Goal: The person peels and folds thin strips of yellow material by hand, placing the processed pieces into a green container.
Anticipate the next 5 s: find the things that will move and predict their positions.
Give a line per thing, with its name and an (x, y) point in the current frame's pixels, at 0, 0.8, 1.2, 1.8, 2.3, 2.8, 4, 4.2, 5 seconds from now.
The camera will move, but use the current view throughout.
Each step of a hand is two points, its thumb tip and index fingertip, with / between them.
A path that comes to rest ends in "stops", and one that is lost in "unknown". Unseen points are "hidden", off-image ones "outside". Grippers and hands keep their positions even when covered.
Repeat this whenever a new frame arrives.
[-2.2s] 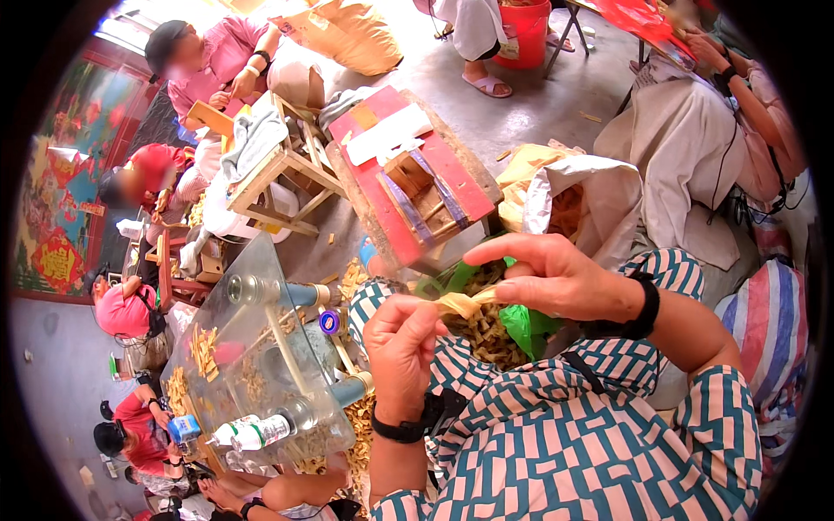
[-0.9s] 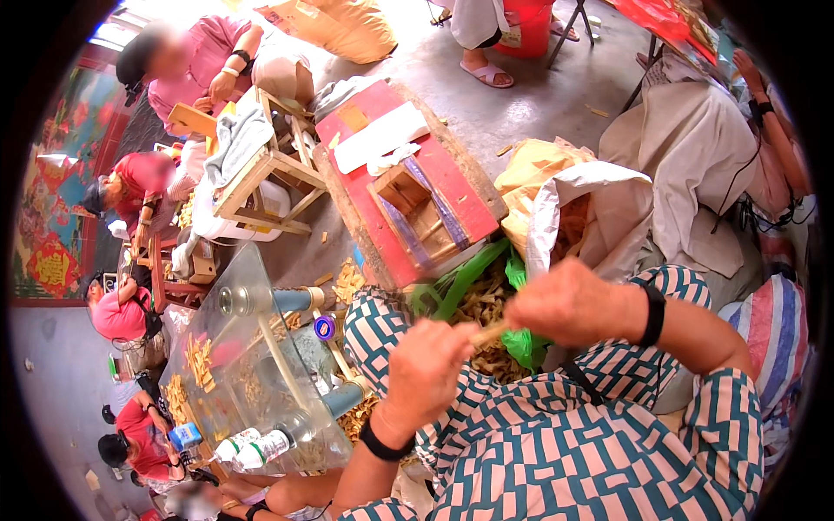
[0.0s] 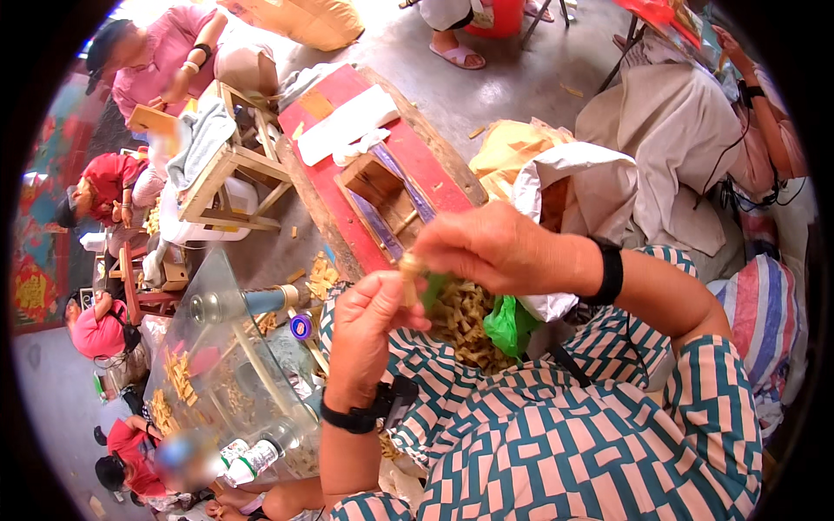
long yellow strip: (412, 271) (490, 398) (449, 299) (438, 267) (391, 192) (456, 234) (427, 360) (443, 338) (432, 353)
left hand: (394, 280)/(417, 276) (491, 415)/(483, 432) (384, 327)/(403, 306) (404, 287)/(401, 278) (358, 210)/(362, 208) (360, 262)/(377, 252) (332, 454)/(374, 453) (357, 460)/(381, 457) (458, 431)/(458, 400)
right hand: (432, 267)/(418, 248) (522, 396)/(522, 390) (497, 298)/(495, 291) (484, 253)/(488, 247) (421, 178)/(435, 178) (471, 249)/(465, 246) (506, 293)/(484, 282) (532, 237)/(521, 229) (482, 366)/(472, 367)

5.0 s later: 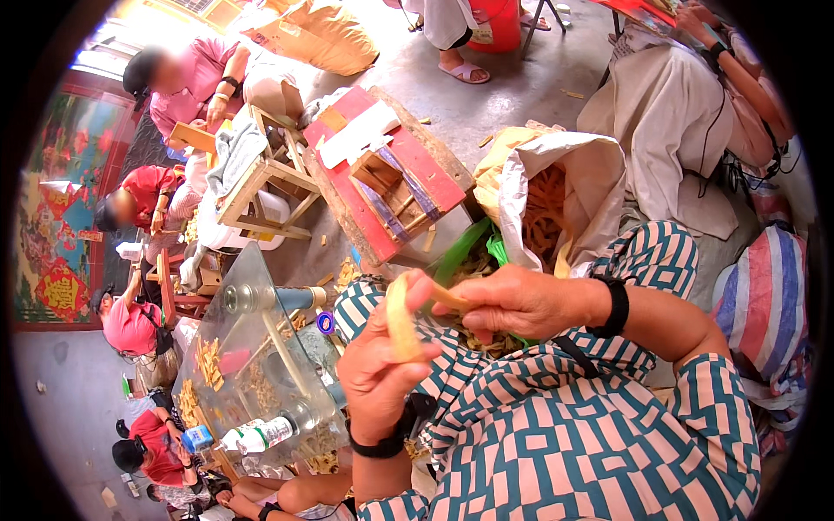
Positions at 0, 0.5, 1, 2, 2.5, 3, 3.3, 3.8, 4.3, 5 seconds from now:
long yellow strip: (414, 302) (466, 315) (441, 318) (429, 306) (433, 286) (422, 309) (420, 308) (434, 286) (446, 299) (415, 220)
left hand: (434, 371)/(435, 342) (471, 341)/(470, 331) (422, 316)/(425, 302) (376, 307)/(382, 317) (402, 319)/(392, 304) (421, 319)/(407, 306) (412, 320)/(400, 307) (388, 303)/(388, 284) (412, 312)/(417, 300) (384, 246)/(386, 238)
right hand: (463, 319)/(457, 324) (467, 322)/(476, 348) (456, 309)/(453, 306) (472, 297)/(443, 271) (491, 282)/(471, 267) (474, 326)/(451, 313) (464, 324)/(450, 313) (474, 273)/(462, 291) (481, 294)/(477, 296) (463, 193)/(459, 193)

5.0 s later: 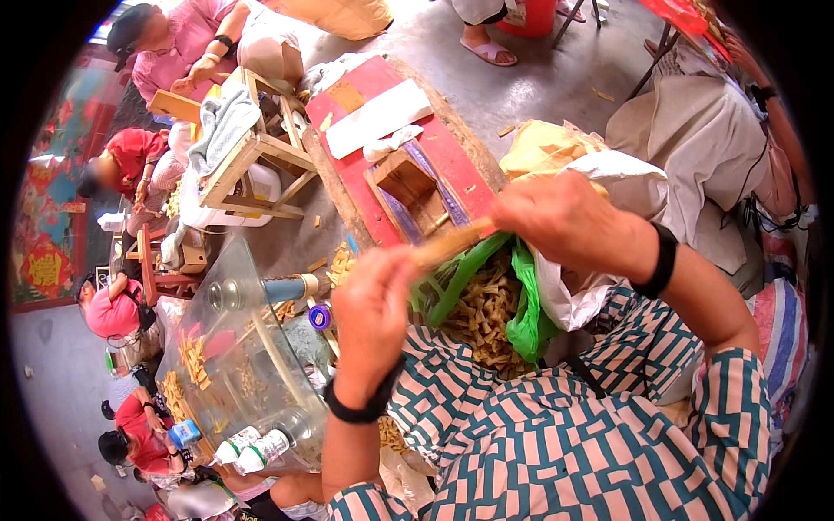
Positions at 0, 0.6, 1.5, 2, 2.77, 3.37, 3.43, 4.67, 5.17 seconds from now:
long yellow strip: (451, 242) (484, 262) (480, 385) (499, 386) (491, 347) (500, 336) (501, 338) (468, 161) (457, 313)
left hand: (408, 269)/(411, 259) (408, 289)/(407, 269) (498, 417)/(494, 405) (482, 381)/(488, 375) (488, 368)/(483, 362) (362, 354)/(371, 358) (384, 358)/(385, 355) (384, 234)/(392, 223) (463, 318)/(460, 302)
right hand: (513, 218)/(509, 218) (514, 239)/(501, 231) (509, 408)/(492, 416) (527, 382)/(523, 377) (500, 359)/(471, 322) (540, 341)/(556, 336) (541, 343)/(558, 338) (492, 170)/(494, 167) (477, 321)/(478, 298)

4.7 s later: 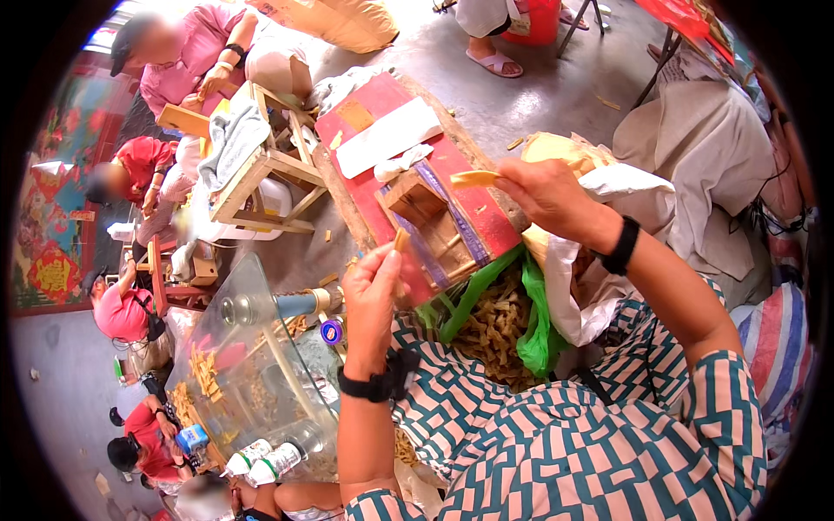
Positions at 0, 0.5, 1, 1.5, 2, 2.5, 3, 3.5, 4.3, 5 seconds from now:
long yellow strip: (476, 178) (466, 329) (489, 339) (522, 394) (478, 415) (492, 466) (509, 402) (507, 368) (482, 372) (507, 365)
left hand: (394, 252)/(401, 240) (472, 334)/(469, 318) (493, 353)/(488, 333) (504, 406)/(511, 408) (498, 496)/(497, 474) (502, 458)/(502, 463) (485, 396)/(484, 390) (511, 386)/(497, 378) (434, 374)/(435, 376) (499, 376)/(501, 358)
right hand: (499, 187)/(501, 184) (486, 337)/(487, 315) (516, 336)/(506, 327) (530, 371)/(513, 364) (524, 431)/(502, 428) outside/(530, 483) (529, 399)/(517, 400) (517, 382)/(489, 348) (536, 369)/(548, 367) (538, 366)/(537, 359)

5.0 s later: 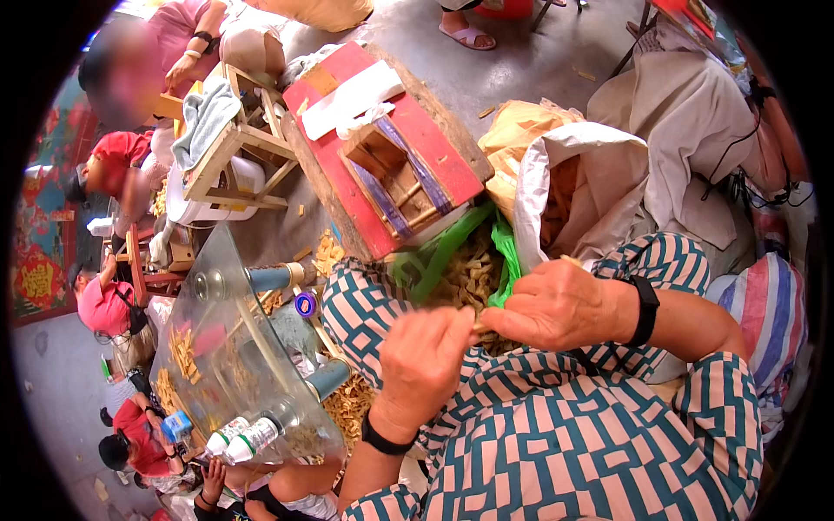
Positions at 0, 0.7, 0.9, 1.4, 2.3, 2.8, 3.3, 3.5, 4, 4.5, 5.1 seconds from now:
long yellow strip: (477, 323) (384, 166) (442, 138) (474, 358) (490, 364) (482, 355) (484, 327) (460, 338) (491, 334) (470, 302) (387, 166)
left hand: (470, 336)/(469, 316) (358, 186)/(365, 184) (361, 216)/(371, 213) (467, 344)/(485, 347) (488, 381)/(495, 370) (447, 362)/(443, 352) (475, 349)/(471, 345) (405, 343)/(404, 339) (466, 346)/(471, 322) (458, 323)/(464, 294) (355, 192)/(355, 186)
right hand: (511, 324)/(509, 316) (430, 145)/(427, 143) (470, 146)/(465, 142) (492, 324)/(464, 310) (495, 376)/(494, 385) (495, 345)/(486, 344) (491, 341)/(454, 299) (520, 324)/(485, 285) (516, 329)/(529, 328) (518, 295)/(524, 290) (435, 150)/(440, 147)

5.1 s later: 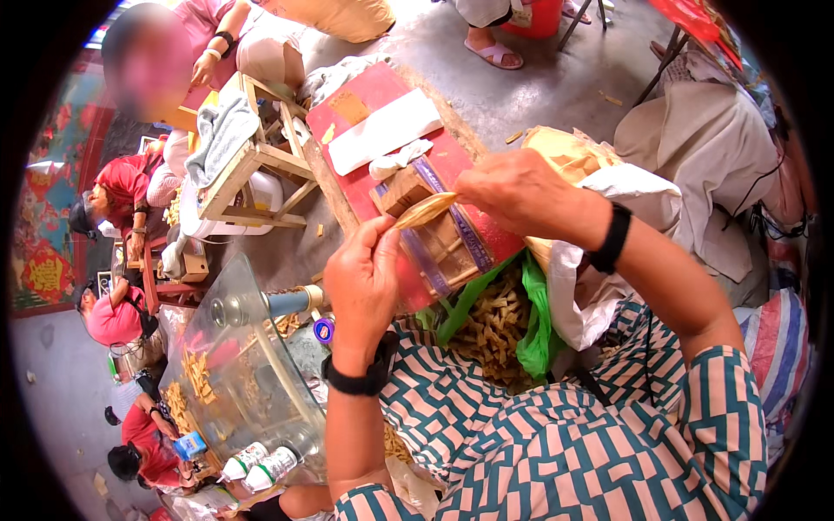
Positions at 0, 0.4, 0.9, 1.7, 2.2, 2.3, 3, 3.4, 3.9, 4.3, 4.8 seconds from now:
long yellow strip: (425, 210) (485, 323) (495, 419) (509, 395) (504, 424) (503, 414) (508, 391) (485, 395) (518, 389) (469, 270) (483, 205)
left hand: (391, 236)/(391, 229) (425, 322)/(424, 299) (412, 498)/(428, 504) (505, 421)/(520, 412) (487, 415)/(499, 407) (481, 406)/(490, 398) (494, 400)/(490, 401) (429, 389)/(437, 396) (496, 400)/(498, 391) (426, 294)/(432, 281) (414, 291)/(412, 279)
right hand: (476, 195)/(481, 193) (525, 297)/(511, 291) (546, 363)/(552, 342) (520, 417)/(517, 419) (529, 417)/(527, 415) (524, 412)/(516, 406) (522, 395)/(491, 362) (552, 389)/(561, 383) (555, 380)/(567, 378) (522, 252)/(522, 250) (515, 218)/(511, 213)

